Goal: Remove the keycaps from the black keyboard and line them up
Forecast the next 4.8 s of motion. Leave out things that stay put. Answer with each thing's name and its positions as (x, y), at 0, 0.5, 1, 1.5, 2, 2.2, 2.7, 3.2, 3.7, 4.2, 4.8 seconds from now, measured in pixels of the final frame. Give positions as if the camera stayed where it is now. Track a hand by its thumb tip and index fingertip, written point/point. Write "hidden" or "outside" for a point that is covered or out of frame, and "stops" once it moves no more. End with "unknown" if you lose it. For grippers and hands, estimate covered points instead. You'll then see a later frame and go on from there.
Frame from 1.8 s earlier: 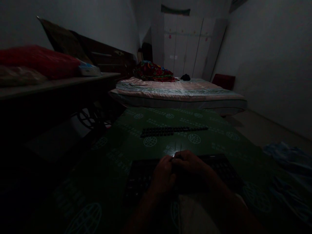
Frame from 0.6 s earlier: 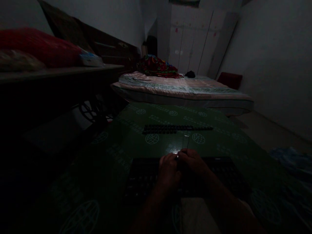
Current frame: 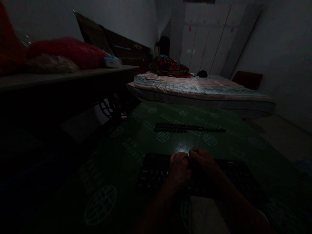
black keycap: hidden hidden hidden hidden (187, 160) (187, 161) (187, 157) (187, 158) (187, 157) (188, 133) (188, 132)
left hand: (189, 172)/(193, 160) (191, 171)/(193, 162) (189, 169)/(192, 167) (189, 167)/(190, 167) (189, 167)/(189, 163) (189, 167)/(188, 162) (187, 160)/(183, 158) (186, 159)/(182, 157) (187, 161)/(182, 159) (181, 153)/(179, 153) (184, 156)/(183, 156)
right hand: (189, 152)/(191, 159) (190, 151)/(192, 159) (191, 150)/(193, 159) (194, 150)/(193, 159) (195, 151)/(192, 158) (196, 151)/(192, 156) (196, 151)/(193, 154) (186, 162)/(183, 157) (186, 162)/(184, 159) (190, 135)/(189, 133) (189, 134)/(188, 132)

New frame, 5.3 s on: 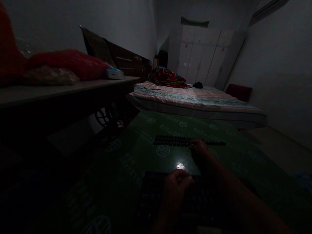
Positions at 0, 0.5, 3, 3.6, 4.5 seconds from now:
black keycap: (190, 145) (189, 145) (197, 146) stops
right hand: (191, 147)/(189, 144) (190, 146)/(190, 143) (212, 174)/(211, 175) (207, 183)/(206, 184) (206, 184)/(203, 185)

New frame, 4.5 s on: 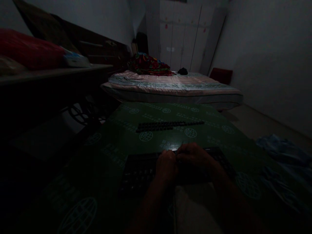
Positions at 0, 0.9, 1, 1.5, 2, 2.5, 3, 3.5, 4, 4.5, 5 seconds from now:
left hand: (175, 160)/(175, 162) (175, 162)/(175, 161) (174, 163)/(175, 161) (176, 164)/(176, 161) (174, 163)/(175, 161) (173, 162)/(176, 160) (174, 163)/(176, 160) (175, 163)/(177, 162) (176, 165)/(178, 163) stops

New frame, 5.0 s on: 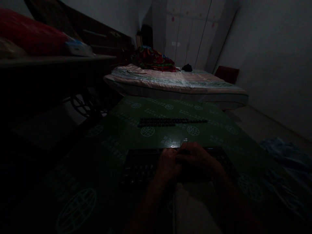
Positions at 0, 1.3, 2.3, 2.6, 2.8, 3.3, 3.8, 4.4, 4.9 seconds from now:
wire keycap puller: (184, 144) (183, 136) (184, 135) (183, 135) (184, 135) (186, 136) hidden hidden hidden
black keycap: hidden hidden hidden hidden hidden hidden (176, 146) (174, 151) (178, 128)
left hand: (177, 163)/(179, 159) (175, 162)/(179, 157) (176, 161)/(179, 158) (177, 161)/(179, 159) (177, 161)/(179, 159) (177, 159)/(178, 160) (176, 151)/(175, 150) (175, 153)/(173, 148) (170, 146)/(168, 145)
right hand: (178, 157)/(178, 158) (177, 145)/(178, 151) (178, 144)/(180, 150) (179, 142)/(181, 149) (179, 142)/(182, 149) (185, 137)/(184, 147) (178, 151)/(173, 148) (175, 159)/(172, 157) (179, 131)/(177, 130)

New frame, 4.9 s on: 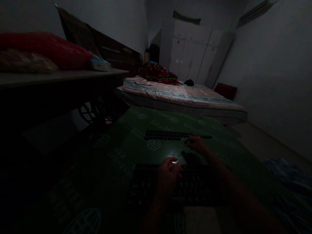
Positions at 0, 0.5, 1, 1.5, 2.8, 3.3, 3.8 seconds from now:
left hand: (181, 163)/(178, 161) (185, 167)/(184, 166) (187, 169)/(186, 168) (188, 171)/(186, 169) (185, 173)/(188, 173) (189, 181)/(193, 179) (191, 179)/(192, 179)
right hand: (186, 145)/(185, 144) (184, 141)/(183, 140) (183, 141)/(182, 138) (183, 141)/(182, 138) (203, 162)/(200, 163) (199, 172)/(198, 172) (198, 175)/(195, 175)

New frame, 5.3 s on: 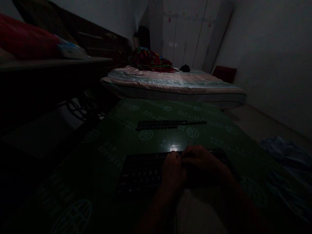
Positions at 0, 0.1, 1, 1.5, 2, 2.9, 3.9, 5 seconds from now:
wire keycap puller: (186, 148) (186, 147) (189, 140) (189, 138) (190, 138) hidden hidden hidden
black keycap: hidden hidden hidden hidden hidden (183, 153) (178, 153) (180, 127)
left hand: (183, 167)/(184, 164) (183, 167)/(183, 164) (181, 167)/(183, 164) (182, 166)/(183, 164) (184, 164)/(185, 163) (182, 160)/(183, 156) (179, 155)/(174, 153) (177, 157)/(176, 158)
right hand: (184, 161)/(182, 161) (183, 161)/(182, 161) (182, 151)/(184, 156) (183, 149)/(185, 154) (185, 146)/(186, 152) (189, 143)/(188, 148) (180, 158)/(175, 154) (180, 129)/(179, 128)

